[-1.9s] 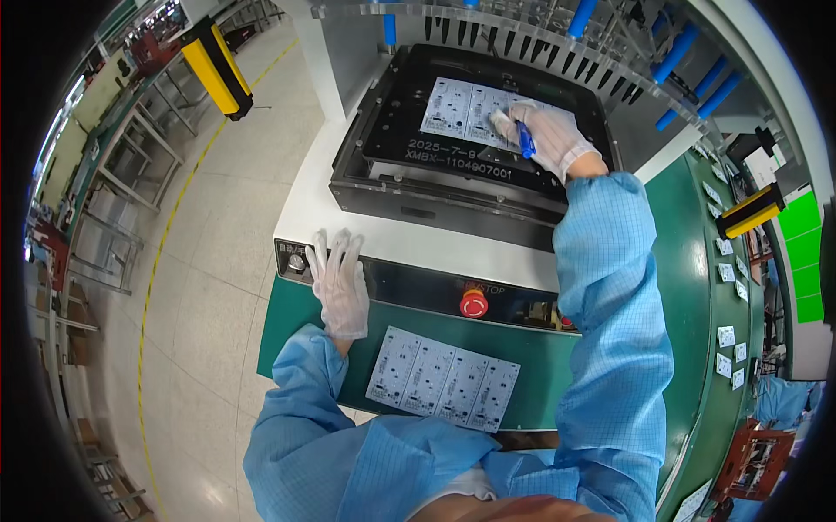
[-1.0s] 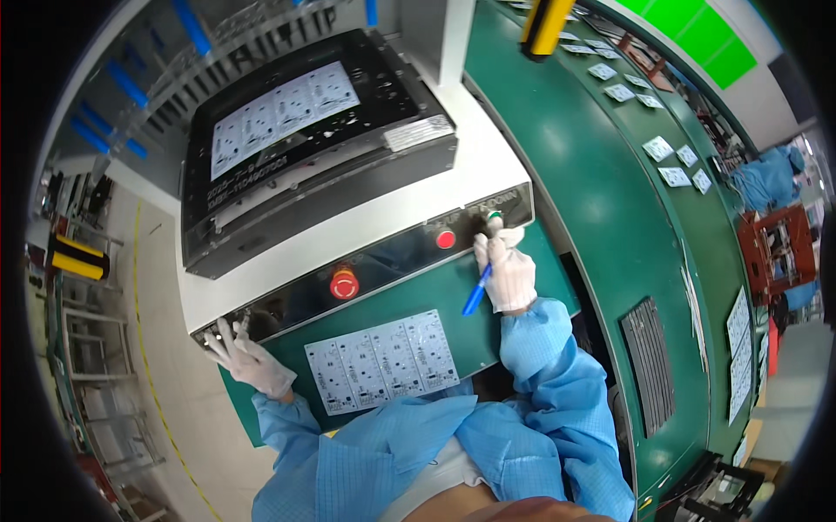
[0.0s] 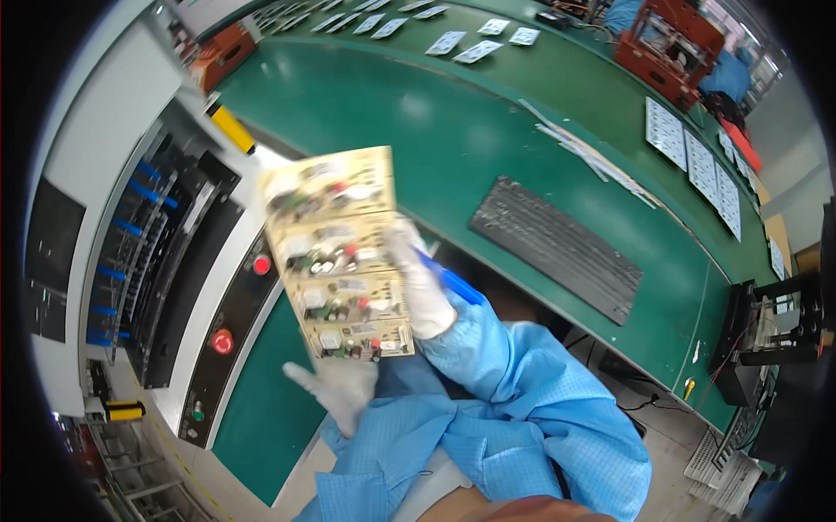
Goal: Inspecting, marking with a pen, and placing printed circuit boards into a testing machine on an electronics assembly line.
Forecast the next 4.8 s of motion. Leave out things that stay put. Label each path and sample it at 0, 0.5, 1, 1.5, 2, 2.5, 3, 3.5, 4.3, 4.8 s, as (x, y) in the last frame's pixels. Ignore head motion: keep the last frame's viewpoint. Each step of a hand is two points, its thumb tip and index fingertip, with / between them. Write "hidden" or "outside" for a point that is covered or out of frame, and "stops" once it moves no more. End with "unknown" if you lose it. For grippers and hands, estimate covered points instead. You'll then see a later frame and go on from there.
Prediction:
blue marker pen: (451, 279) (686, 310) (599, 322) (641, 316) (677, 321) (698, 314) (680, 320) (665, 360) (673, 334) (679, 298)
four-board circuit panel: (340, 258) (606, 199) (584, 214) (578, 221) (570, 227) (579, 226) (592, 254) (589, 293) (585, 265) (585, 237)
left hand: (294, 368)/(317, 329) (495, 172)/(542, 166) (496, 174)/(524, 156) (493, 184)/(516, 165) (487, 182)/(512, 169) (487, 165)/(522, 157) (552, 162)/(553, 164) (543, 227)/(559, 263) (524, 182)/(540, 209) (542, 159)/(550, 164)
right hand: (387, 243)/(367, 224) (685, 275)/(689, 251) (613, 270)/(625, 270) (638, 263)/(633, 278) (677, 284)/(680, 282) (723, 272)/(714, 254) (675, 268)/(671, 253) (678, 327)/(667, 316) (654, 292)/(678, 279) (676, 256)/(661, 257)

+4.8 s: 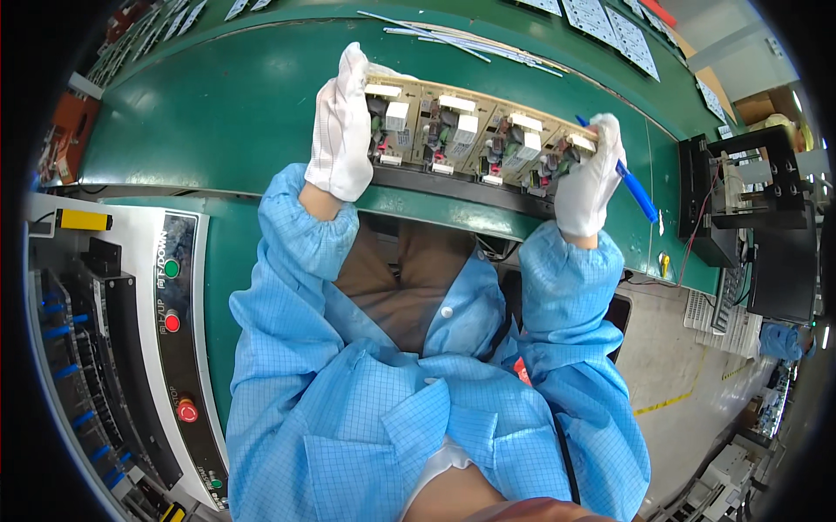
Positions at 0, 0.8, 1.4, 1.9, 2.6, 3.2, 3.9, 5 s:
blue marker pen: (623, 174) (607, 110) (600, 148) (542, 121) (592, 25) outside (498, 8) (748, 80)
four-board circuit panel: (477, 134) (453, 128) (465, 71) (453, 122) hidden hidden hidden hidden
four-board circuit panel: (538, 4) (538, 4) (538, 4) (538, 4) (538, 4) (538, 4) outside hidden
pair of small circuit boards: hidden hidden hidden hidden (529, 30) outside stops
thin circuit panel edge strips: hidden hidden (445, 179) (445, 179) (445, 179) (445, 179) (445, 179) (504, 84)
left hand: (369, 66)/(395, 67) (309, 91)/(358, 107) (301, 31)/outside (467, 81)/(434, 79) outside (365, 8)/outside outside (507, 84)/(496, 70)
right hand: (605, 125)/(586, 130) (577, 57)/(555, 60) (557, 92)/(563, 81) (502, 89)/(519, 85) (541, 1)/(547, 13) outside (483, 10)/(501, 5) outside

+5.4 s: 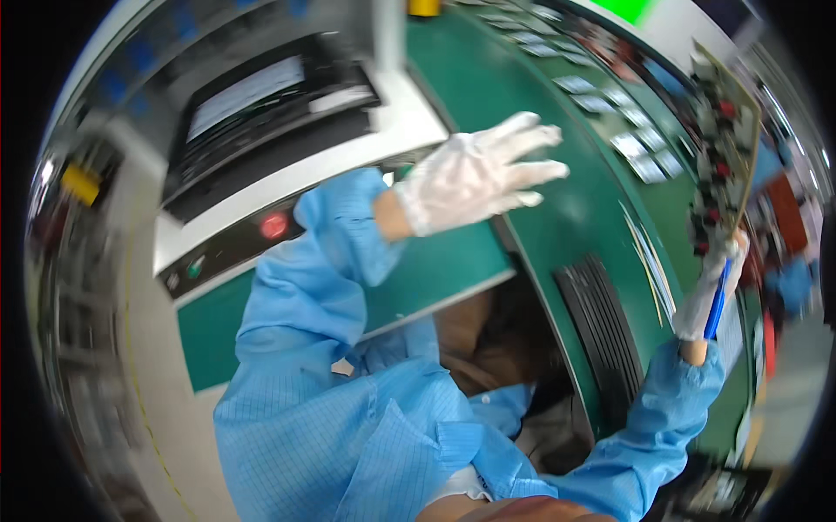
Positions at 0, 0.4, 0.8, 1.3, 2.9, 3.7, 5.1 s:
blue marker pen: (718, 298) (608, 194) (548, 153) (346, 116) (427, 233) (312, 367) (600, 435)
four-board circuit panel: (246, 97) (256, 92) (246, 69) (267, 286) (304, 306) (302, 294) (625, 330)
four-board circuit panel: (721, 150) (580, 66) (466, 67) (267, 89) (252, 98) hidden hidden
left hand: (519, 193)/(555, 170) (247, 114)/(243, 92) (214, 90)/(224, 65) (254, 317)/(243, 291) (186, 292)/(200, 279) (183, 302)/(156, 302) (606, 235)/(632, 263)
right hand: (728, 236)/(720, 220) (596, 159)/(603, 142) (518, 139)/(528, 97) (320, 107)/(315, 74) (417, 180)/(424, 190) (285, 329)/(276, 317) (616, 397)/(615, 405)

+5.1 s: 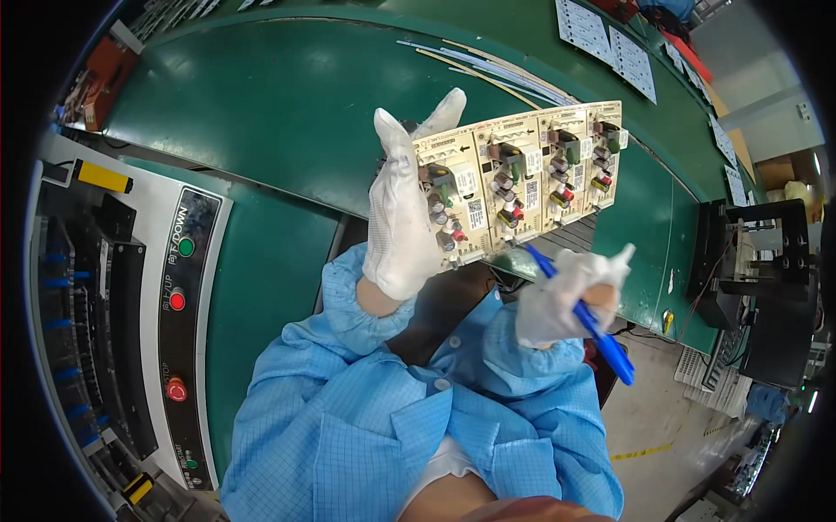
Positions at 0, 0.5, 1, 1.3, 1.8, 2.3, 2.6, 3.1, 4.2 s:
blue marker pen: (581, 315) (610, 290) (649, 269) (668, 270) (654, 253) (656, 188) (696, 209) (615, 201) (656, 163)
four-board circuit panel: (516, 180) (509, 183) (509, 187) (504, 177) (520, 194) (508, 188) (502, 118) (517, 110) hidden
left hand: (371, 119)/(455, 103) (371, 127)/(451, 112) (360, 129)/(447, 117) (360, 105)/(442, 99) (432, 107)/(456, 124) (417, 101)/(430, 108) (359, 64)/(413, 73) (447, 36)/outside outside
right hand: (567, 261)/(574, 266) (606, 241)/(607, 232) (655, 223)/(640, 231) (678, 215)/(661, 206) (659, 195)/(623, 196) (637, 146)/(612, 139) (696, 153)/(659, 135) (584, 148)/(597, 139) (628, 122)/(634, 137)

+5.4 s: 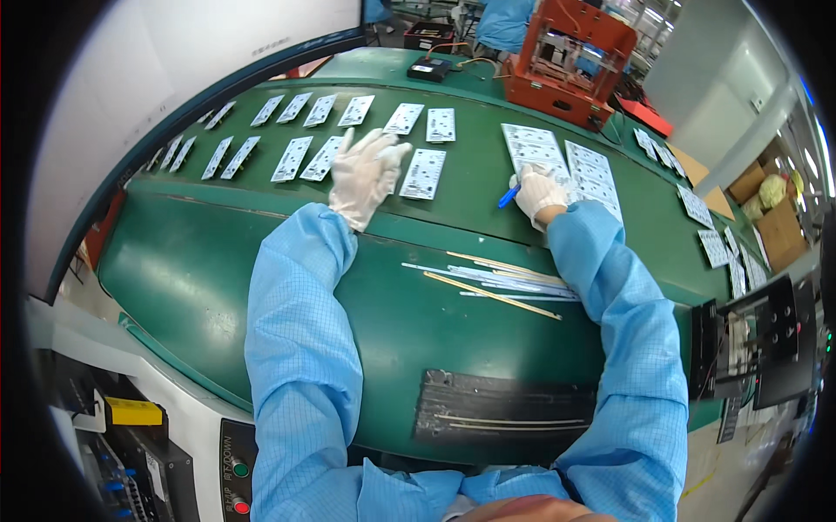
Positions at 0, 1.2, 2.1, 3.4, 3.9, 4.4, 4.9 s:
blue marker pen: (509, 196) (766, 389) (411, 358) (395, 330) (401, 347) (202, 488) (135, 466)
four-board circuit panel: hidden hidden hidden hidden (118, 491) outside outside
four-board circuit panel: (537, 159) (775, 250) (301, 299) (315, 279) (299, 283) (137, 453) (127, 469)
thin circuit panel edge strips: (512, 423) (630, 378) hidden hidden hidden hidden hidden
left hand: (402, 168)/(406, 147) (630, 381)/(628, 378) (289, 500)/(264, 477) outside unknown
right hand: (514, 182)/(525, 177) (781, 350)/(782, 314) (376, 341)/(363, 324) (362, 312)/(348, 284) (360, 321)/(344, 310) (171, 482)/(147, 471) (131, 483)/(120, 467)

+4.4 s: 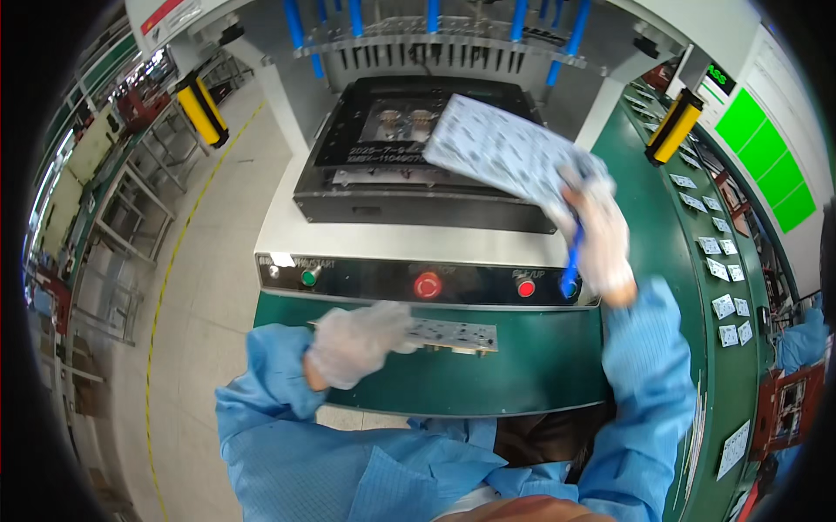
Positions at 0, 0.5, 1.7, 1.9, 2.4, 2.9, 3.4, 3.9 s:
blue marker pen: (573, 252) (490, 146) (439, 125) (458, 140) (538, 345) (422, 422) (628, 466) outside
four-board circuit panel: (411, 334) (436, 361) (436, 361) (436, 361) (436, 361) (436, 357) (627, 389) (680, 472)
four-board circuit panel: (512, 154) (434, 124) (426, 134) (422, 126) (433, 125) hidden hidden hidden
left hand: (401, 347)/(405, 321) (349, 306)/(352, 283) (322, 278)/(328, 260) (308, 280)/(312, 261) (303, 285)/(304, 267) (291, 293)/(276, 276) (514, 360)/(546, 341) (693, 394)/(702, 411)
right hand: (555, 210)/(571, 186) (461, 132)/(471, 121) (429, 126)/(441, 121) (434, 107)/(448, 115) (551, 305)/(561, 303) (413, 381)/(419, 372) (655, 434)/(650, 391) outside

